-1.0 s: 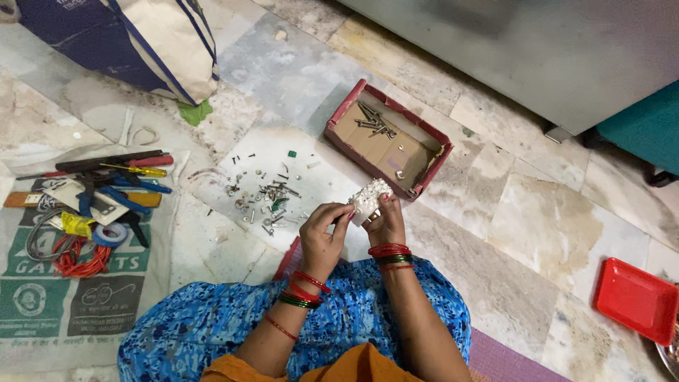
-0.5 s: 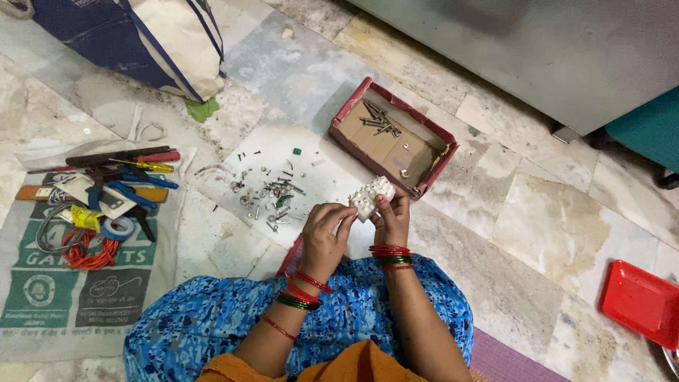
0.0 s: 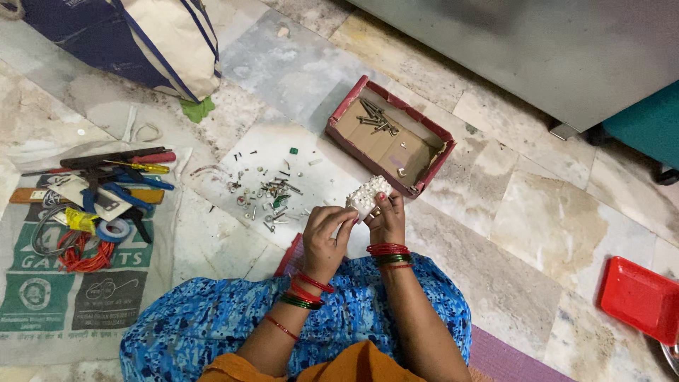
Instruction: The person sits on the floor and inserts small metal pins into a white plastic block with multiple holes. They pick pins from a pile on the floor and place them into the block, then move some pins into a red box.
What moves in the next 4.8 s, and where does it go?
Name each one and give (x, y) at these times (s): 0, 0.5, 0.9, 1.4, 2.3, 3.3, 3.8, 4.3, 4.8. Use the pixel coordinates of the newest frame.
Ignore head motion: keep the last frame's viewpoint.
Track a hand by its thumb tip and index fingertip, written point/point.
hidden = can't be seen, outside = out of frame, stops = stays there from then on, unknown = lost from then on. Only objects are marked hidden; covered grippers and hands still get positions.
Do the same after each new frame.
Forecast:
white plastic block with holes: (367, 196) (366, 198) (364, 198) (363, 199) (363, 198) (397, 191) (393, 197) (391, 195) (407, 200)
left hand: (351, 219)/(353, 211) (350, 217)/(353, 210) (350, 218)/(349, 211) (348, 219)/(349, 211) (350, 219)/(353, 209) (252, 200)/(239, 192) (336, 193)/(332, 184) (332, 190)/(334, 191) (346, 189)/(350, 186)
right hand: (382, 196)/(384, 192) (375, 198)/(383, 187) (373, 199)/(382, 186) (372, 199)/(381, 186) (372, 198)/(380, 189) (419, 188)/(414, 182) (414, 193)/(410, 188) (416, 187)/(398, 182) (434, 188)/(406, 174)

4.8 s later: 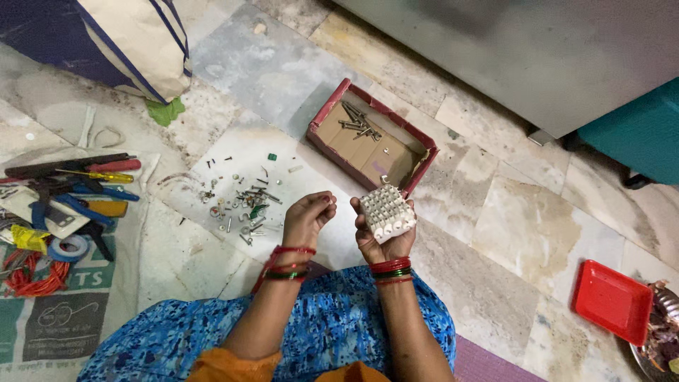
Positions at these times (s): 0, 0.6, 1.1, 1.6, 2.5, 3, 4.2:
white plastic block with holes: (387, 213) (390, 222) (390, 223) (387, 226) (385, 233) (388, 238) (354, 222)
small metal pin: (332, 199) (358, 220) (361, 220) (358, 218) hidden hidden hidden
left hand: (324, 200)/(328, 196) (348, 223)/(353, 214) (357, 225)/(354, 214) (355, 224)/(352, 215) (355, 241)/(359, 219) (355, 244)/(357, 231) (333, 223)/(329, 215)
right hand: (414, 200)/(385, 186) (417, 208)/(377, 189) (410, 209)/(376, 191) (406, 207)/(371, 193) (399, 209)/(367, 205) (389, 208)/(369, 216) (382, 221)/(362, 196)

